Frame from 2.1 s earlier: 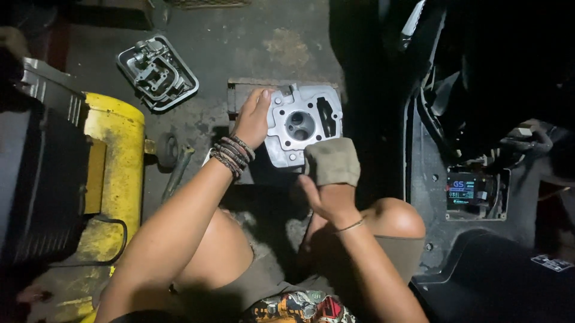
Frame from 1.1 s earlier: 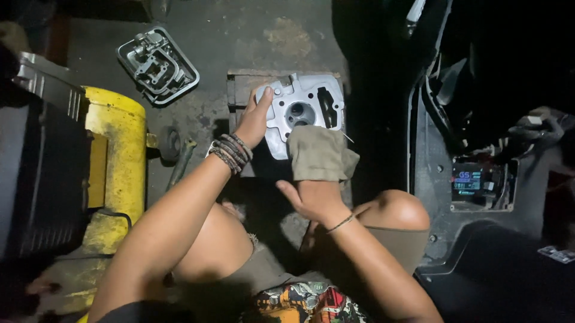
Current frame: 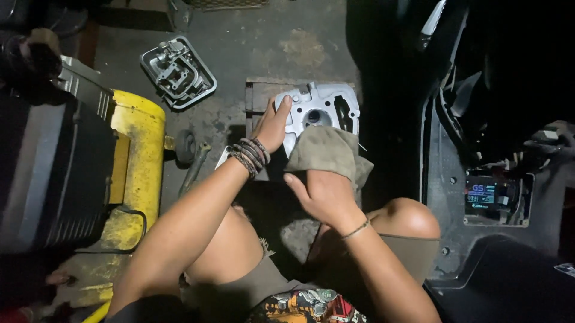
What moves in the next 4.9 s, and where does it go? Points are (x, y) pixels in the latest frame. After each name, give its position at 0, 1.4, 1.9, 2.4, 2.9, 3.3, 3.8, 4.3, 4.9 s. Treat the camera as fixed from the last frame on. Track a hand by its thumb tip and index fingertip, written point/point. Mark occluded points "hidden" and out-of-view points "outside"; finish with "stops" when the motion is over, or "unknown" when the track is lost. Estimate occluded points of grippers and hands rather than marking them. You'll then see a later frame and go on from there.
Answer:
khaki cloth rag: (327, 153) (329, 145) (329, 147) (328, 138) (331, 144) (332, 147) (349, 154) (351, 137) (349, 130)
right hand: (283, 170)/(302, 153) (300, 168)/(309, 144) (297, 171)/(308, 163) (290, 158)/(307, 157) (296, 166)/(313, 166) (298, 169)/(319, 175) (312, 183)/(329, 147) (308, 164)/(335, 131) (307, 155)/(331, 118)

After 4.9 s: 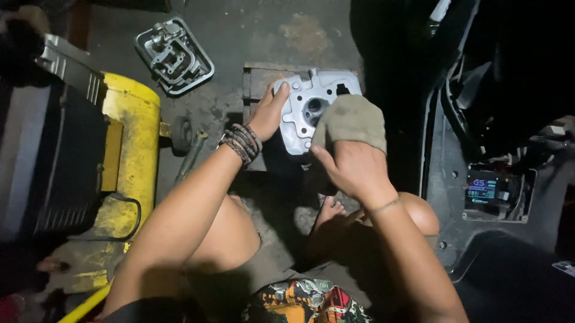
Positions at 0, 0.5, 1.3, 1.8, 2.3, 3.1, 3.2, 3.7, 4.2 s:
khaki cloth rag: (351, 124) (353, 124) (350, 110) (350, 112) (358, 122) (350, 114) (347, 116) (353, 111) (340, 113)
right hand: (308, 149)/(332, 111) (314, 150)/(335, 118) (312, 138)/(331, 108) (307, 132)/(329, 126) (321, 142)/(338, 121) (308, 133)/(334, 145) (304, 133)/(330, 147) (308, 133)/(332, 144) (296, 135)/(316, 150)

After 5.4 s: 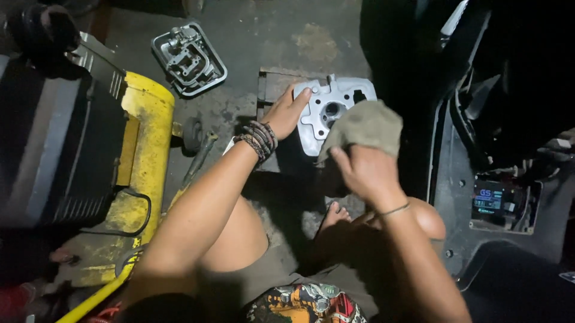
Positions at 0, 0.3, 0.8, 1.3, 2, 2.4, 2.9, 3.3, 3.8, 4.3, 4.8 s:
khaki cloth rag: (366, 128) (362, 133) (369, 122) (363, 120) (370, 119) (368, 126) (366, 118) (363, 120) (363, 122) (359, 117) (369, 125)
right hand: (335, 150)/(348, 136) (328, 153)/(343, 132) (329, 141)/(347, 150) (322, 141)/(340, 143) (331, 142)/(354, 157) (330, 145)/(351, 148) (328, 140)/(347, 131) (326, 140)/(349, 156) (325, 141)/(340, 135) (321, 136)/(340, 151) (325, 143)/(345, 156)

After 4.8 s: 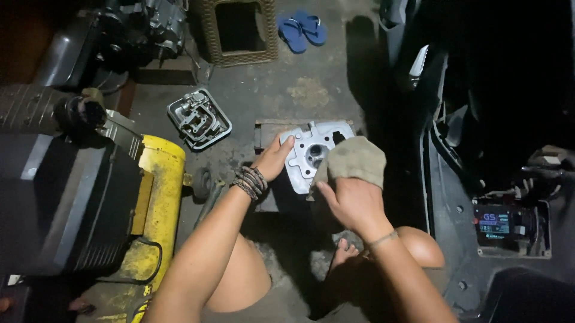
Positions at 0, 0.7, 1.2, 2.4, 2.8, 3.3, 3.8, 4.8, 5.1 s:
khaki cloth rag: (355, 161) (351, 156) (354, 160) (352, 155) (339, 155) (344, 148) (345, 164) (361, 167) (357, 151)
right hand: (316, 180)/(338, 190) (319, 180)/(332, 155) (322, 184)/(337, 164) (318, 177)/(333, 164) (304, 174)/(324, 189) (303, 166)/(322, 175) (312, 192)/(326, 173) (329, 189)/(343, 174) (330, 176)/(342, 156)

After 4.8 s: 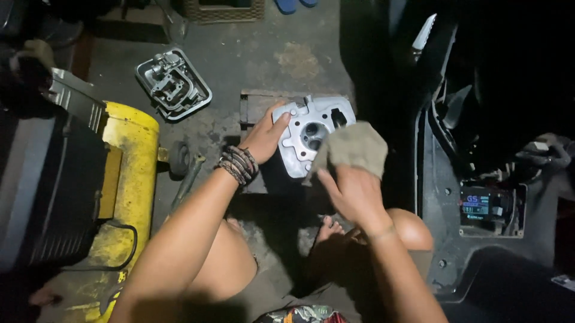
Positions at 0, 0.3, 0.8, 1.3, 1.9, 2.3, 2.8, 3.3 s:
khaki cloth rag: (355, 148) (351, 130) (354, 131) (358, 145) (356, 126) (354, 124) (352, 113) (354, 118)
right hand: (321, 171)/(335, 155) (322, 157)/(334, 135) (323, 152)/(339, 167) (325, 164)/(346, 180) (323, 146)/(341, 162) (322, 142)/(338, 160) (321, 130)/(340, 149) (322, 137)/(341, 154)

